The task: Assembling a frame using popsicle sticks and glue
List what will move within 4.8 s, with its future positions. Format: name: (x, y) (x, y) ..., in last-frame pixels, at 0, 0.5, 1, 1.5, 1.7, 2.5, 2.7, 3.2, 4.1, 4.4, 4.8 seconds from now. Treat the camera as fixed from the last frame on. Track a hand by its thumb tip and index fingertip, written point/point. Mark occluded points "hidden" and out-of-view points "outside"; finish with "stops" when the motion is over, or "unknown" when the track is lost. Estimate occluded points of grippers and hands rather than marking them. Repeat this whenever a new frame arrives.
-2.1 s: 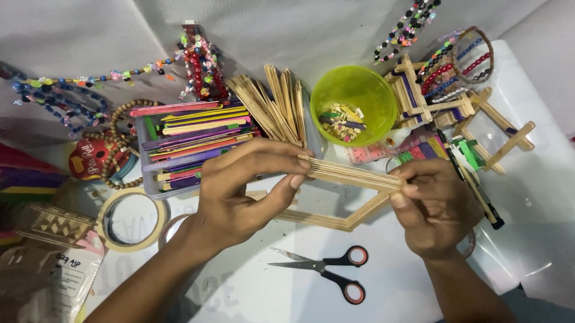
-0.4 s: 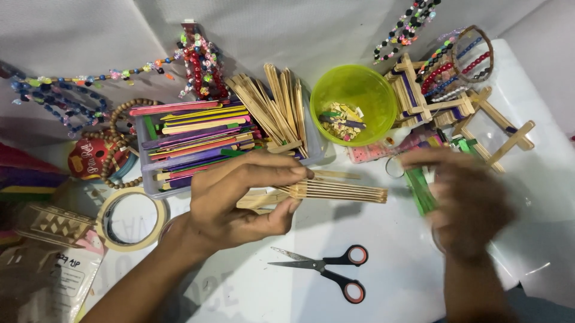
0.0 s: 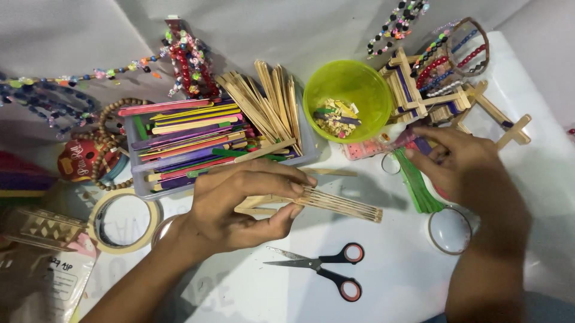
square popsicle stick frame: (319, 201) (326, 207) (324, 228) (321, 270) (320, 267) (313, 263) stops
white glue bottle with thin nozzle: (393, 133) (395, 133) (438, 183) (457, 185) (476, 189) (487, 237) (478, 232) (478, 233) (481, 236) stops
left hand: (305, 206)/(296, 188) (298, 207)/(279, 184) (306, 211)/(287, 179) (314, 231)/(293, 197) (317, 234)/(295, 203) (314, 230)/(298, 208) stops
right hand: (411, 160)/(415, 134) (382, 143)/(403, 144) (429, 201)/(448, 176) (473, 207)/(451, 180) (487, 210)/(462, 179) (503, 281)/(490, 244) (514, 290)/(466, 240) (496, 266)/(461, 238) (507, 297)/(477, 253) (510, 293)/(474, 250) (505, 279)/(467, 249)

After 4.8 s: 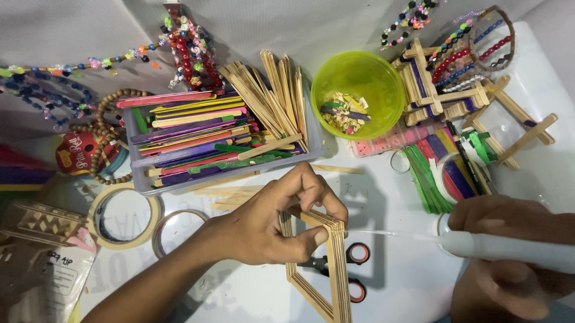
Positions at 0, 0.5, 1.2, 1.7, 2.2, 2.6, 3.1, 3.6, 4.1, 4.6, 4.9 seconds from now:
square popsicle stick frame: (315, 267) (316, 268) (314, 267) (315, 268) (313, 248) (296, 175) (326, 182) (338, 210) (339, 214) (336, 216) (334, 216)
white glue bottle with thin nozzle: (505, 249) (506, 251) (505, 249) (507, 250) (504, 194) (397, 173) (407, 172) (392, 182) (382, 192) (378, 195) (380, 190)
left hand: (321, 232)/(304, 210) (320, 232)/(304, 209) (320, 232)/(303, 210) (320, 232)/(303, 209) (304, 208)/(285, 192) (249, 154)/(217, 153) (274, 166)/(239, 163) (307, 220)/(328, 188) (327, 220)/(331, 203) (329, 224)/(335, 208) (334, 226)/(340, 204)
right hand: (523, 289)/(479, 253) (518, 294)/(495, 258) (523, 305)/(494, 257) (525, 308)/(485, 256) (508, 192)/(472, 204) (382, 221)/(370, 184) (379, 205)/(381, 179) (362, 218)/(367, 195) (345, 228)/(351, 202) stops

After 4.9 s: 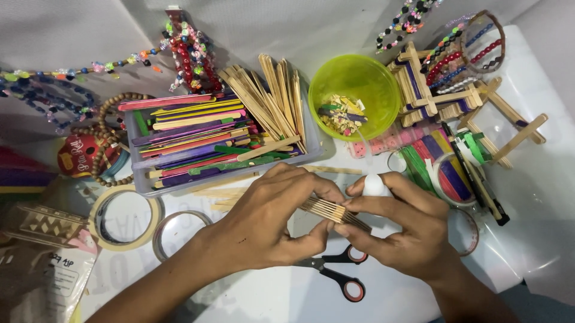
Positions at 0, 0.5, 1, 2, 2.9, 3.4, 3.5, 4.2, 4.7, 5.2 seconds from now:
square popsicle stick frame: (331, 214) (331, 215) (336, 233) (338, 242) stops
white glue bottle with thin nozzle: (376, 188) (438, 179) (491, 186) (495, 237) (492, 243) (491, 244) (491, 244) (493, 247) stops
left hand: (331, 223)/(336, 201) (314, 220)/(325, 202) (310, 224)/(322, 205) (315, 229)/(327, 212) stops
right hand: (339, 225)/(350, 201) (428, 207)/(442, 199) (480, 205)/(479, 170) (501, 253)/(474, 213) (505, 288)/(466, 216) (496, 282)/(462, 215) (486, 271)/(462, 215) (494, 277)/(463, 218) (492, 273)/(463, 218) (478, 263)/(463, 224)

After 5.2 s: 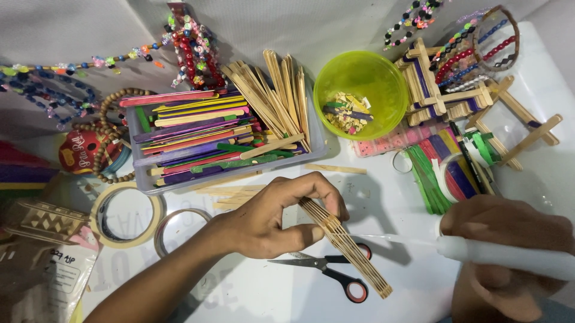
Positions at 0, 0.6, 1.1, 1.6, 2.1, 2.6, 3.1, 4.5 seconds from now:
square popsicle stick frame: (344, 247) (344, 247) (344, 247) (343, 236) (330, 220) (330, 216) (330, 205) (306, 172)
white glue bottle with thin nozzle: (505, 256) (505, 255) (506, 256) (541, 182) (449, 129) (409, 130) stops
left hand: (323, 229)/(334, 214) (324, 229)/(335, 214) (323, 229)/(335, 214) (322, 224)/(334, 210) (311, 217)/(327, 201) (310, 212)/(322, 195) (305, 194)/(312, 177) (245, 137)/(258, 96)
right hand: (489, 269)/(473, 228) (502, 279)/(476, 229) (487, 269)/(472, 226) (540, 199)/(545, 174) (441, 132)/(454, 122) (408, 138)/(422, 129) (424, 134)/(440, 127) (308, 215)/(295, 205)

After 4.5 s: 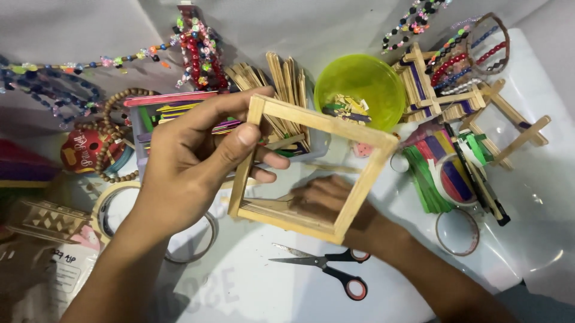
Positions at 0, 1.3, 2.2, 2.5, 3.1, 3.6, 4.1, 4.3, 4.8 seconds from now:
square popsicle stick frame: (313, 169) (336, 199) (350, 210) (350, 210) (349, 210) (348, 207) (351, 183) stops
plain wooden popsicle stick: (286, 199) (373, 182) (358, 182) (359, 184) (357, 183) (356, 182) (363, 170) (363, 169) (359, 168)
left hand: (254, 135)/(266, 96) (327, 183)/(326, 165) (337, 196)/(334, 179) (335, 197)/(336, 179) (334, 194)/(333, 179) (333, 191)/(331, 177) (304, 166)/(307, 149) (303, 166)/(307, 149) (301, 161)/(307, 147)
right hand: (309, 214)/(297, 204) (377, 190)/(391, 183) (362, 187)/(371, 183) (363, 188)/(373, 181) (360, 189)/(371, 182) (359, 188)/(368, 184) (420, 185)/(438, 168) (419, 184)/(434, 178) (414, 189)/(443, 168)

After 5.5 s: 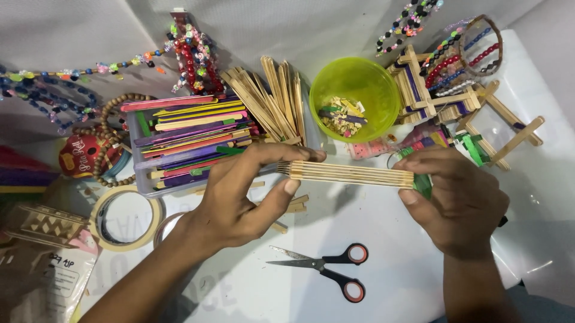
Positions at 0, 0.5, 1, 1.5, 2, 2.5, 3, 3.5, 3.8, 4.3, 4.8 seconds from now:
square popsicle stick frame: (343, 176) (343, 168) (338, 178) (342, 171) (341, 174) (344, 192) (340, 214) (345, 183) (351, 182) (337, 201) (339, 193)
left hand: (293, 179)/(300, 155) (295, 170)/(301, 148) (292, 170)/(292, 158) (292, 174)/(284, 174) (290, 175)/(279, 174) (297, 179)/(301, 175) (298, 172)/(299, 168) (297, 174)/(302, 171) (292, 181)/(300, 184) (296, 175)/(297, 173) (302, 179)/(306, 175)
right hand: (401, 185)/(410, 168) (394, 197)/(415, 183) (381, 217)/(400, 203) (392, 201)/(412, 189) (391, 203)/(413, 186) (409, 196)/(421, 186) (406, 188)/(407, 179) (401, 183)/(413, 175) (405, 190)/(420, 178) (398, 188)/(407, 185) (400, 189)/(409, 187)

